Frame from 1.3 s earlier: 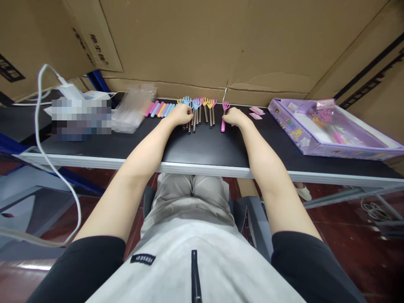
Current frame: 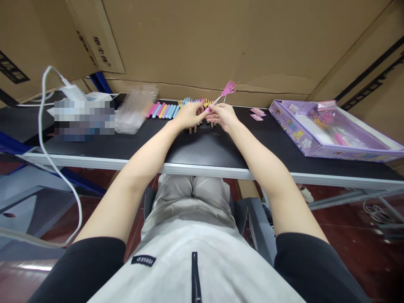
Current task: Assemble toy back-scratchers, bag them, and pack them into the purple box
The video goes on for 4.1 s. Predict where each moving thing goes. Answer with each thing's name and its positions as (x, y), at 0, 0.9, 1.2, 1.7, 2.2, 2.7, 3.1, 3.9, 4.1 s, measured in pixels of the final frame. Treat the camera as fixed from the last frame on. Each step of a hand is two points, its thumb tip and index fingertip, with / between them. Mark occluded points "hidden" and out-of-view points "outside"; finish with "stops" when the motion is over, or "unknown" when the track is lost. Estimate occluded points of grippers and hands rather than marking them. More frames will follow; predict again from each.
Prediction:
pink telescopic back-scratcher: (218, 99) (214, 103) (211, 102) (215, 99) (208, 100) (217, 101) (213, 102) (216, 101) (218, 101)
left hand: (209, 110)/(202, 117) (202, 110)/(200, 113) (200, 107)/(198, 110) (178, 102)/(173, 105) (196, 105)/(195, 108) (177, 103)/(175, 106) (193, 104)/(191, 107) (178, 98)/(174, 102) (181, 100)/(178, 102)
right hand: (205, 104)/(210, 107) (212, 96)/(216, 103) (217, 91)/(218, 99) (253, 94)/(251, 96) (215, 94)/(216, 101) unknown

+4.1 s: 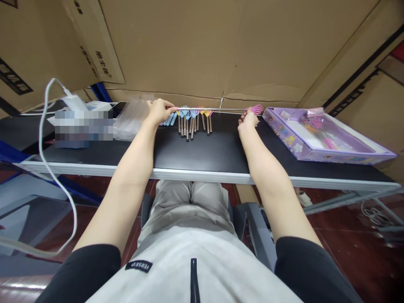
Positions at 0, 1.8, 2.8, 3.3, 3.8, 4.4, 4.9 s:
pink telescopic back-scratcher: (213, 109) hidden (226, 128) stops
left hand: (178, 108)/(175, 110) (198, 117)/(195, 123) (176, 110)/(171, 103) (161, 117)/(149, 114) unknown

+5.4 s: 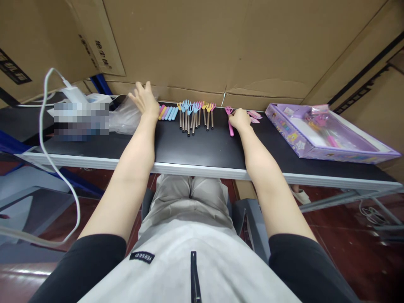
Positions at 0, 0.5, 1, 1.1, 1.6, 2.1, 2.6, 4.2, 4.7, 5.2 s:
clear plastic bag: (145, 103) (213, 82) (223, 104) (224, 107) (218, 123) (196, 112) (184, 105) (172, 111) (164, 111) (162, 111)
left hand: (164, 81)/(149, 83) (189, 93)/(199, 81) (203, 94)/(206, 77) (205, 95)/(207, 77) (202, 109)/(212, 91) (189, 103)/(193, 92) (183, 106)/(193, 96) (188, 115)/(192, 115) (182, 116)/(188, 115) (182, 115)/(187, 115)
right hand: (232, 115)/(232, 115) (193, 109)/(190, 101) (194, 99)/(197, 94) (197, 97)/(199, 95) (207, 105)/(202, 101) (205, 127)/(208, 121) (211, 113)/(215, 112) (214, 115)/(222, 114) (229, 127)/(236, 122) unknown

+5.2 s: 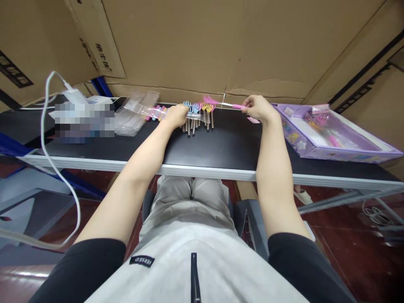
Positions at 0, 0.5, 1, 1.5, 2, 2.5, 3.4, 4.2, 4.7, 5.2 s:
pink telescopic back-scratcher: (229, 119) (222, 116) (205, 116) (184, 117) (184, 117) (181, 117) (181, 116) (181, 115) (181, 116) (186, 114)
clear plastic bag: (162, 112) (162, 113) (171, 114) (178, 116) (179, 116) (179, 116) (178, 115) (179, 115) (180, 116) (184, 113)
left hand: (182, 116)/(187, 116) (181, 116)/(185, 115) (189, 117)/(191, 117) (191, 119)/(195, 118) (190, 118)/(195, 118) (192, 119)/(196, 118) (190, 119)/(195, 119) (190, 118)/(195, 119) (190, 119)/(195, 119) (198, 116)/(201, 118)

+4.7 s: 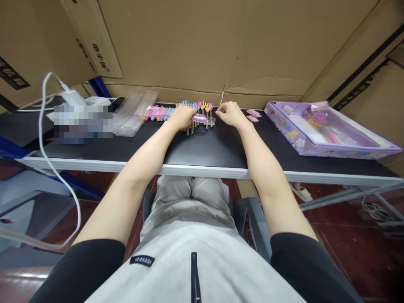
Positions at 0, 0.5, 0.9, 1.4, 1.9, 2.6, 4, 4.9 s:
pink telescopic back-scratcher: (179, 115) (183, 114) (194, 113) (203, 109) (204, 115) (200, 119) (184, 120) (174, 122)
clear plastic bag: (178, 115) (183, 113) (196, 115) (204, 109) (204, 115) (202, 119) (188, 118) (179, 121)
left hand: (189, 118)/(193, 119) (196, 115)/(199, 118) (205, 116)/(208, 116) (194, 110)/(195, 101) (202, 116)/(201, 111) (197, 123)/(198, 115) (174, 122)/(179, 116) (207, 122)/(210, 109)
right hand: (215, 113)/(215, 115) (199, 118)/(206, 121) (194, 121)/(203, 127) (200, 115)/(199, 118) (193, 123)/(192, 127) (220, 110)/(220, 110) (222, 111)/(223, 110) (218, 114)/(216, 112)

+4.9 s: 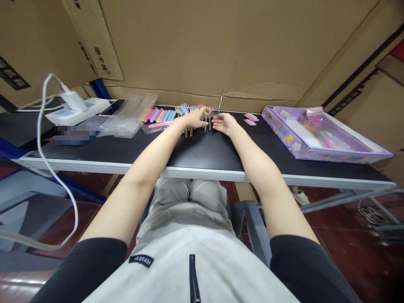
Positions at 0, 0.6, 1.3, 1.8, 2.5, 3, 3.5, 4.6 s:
small pink label card: (250, 123) (250, 123) (249, 123) (241, 119) (228, 112) (212, 112) (211, 116) (211, 116)
right hand: (216, 117)/(215, 115) (223, 109)/(219, 115) (248, 124)/(256, 122) unknown

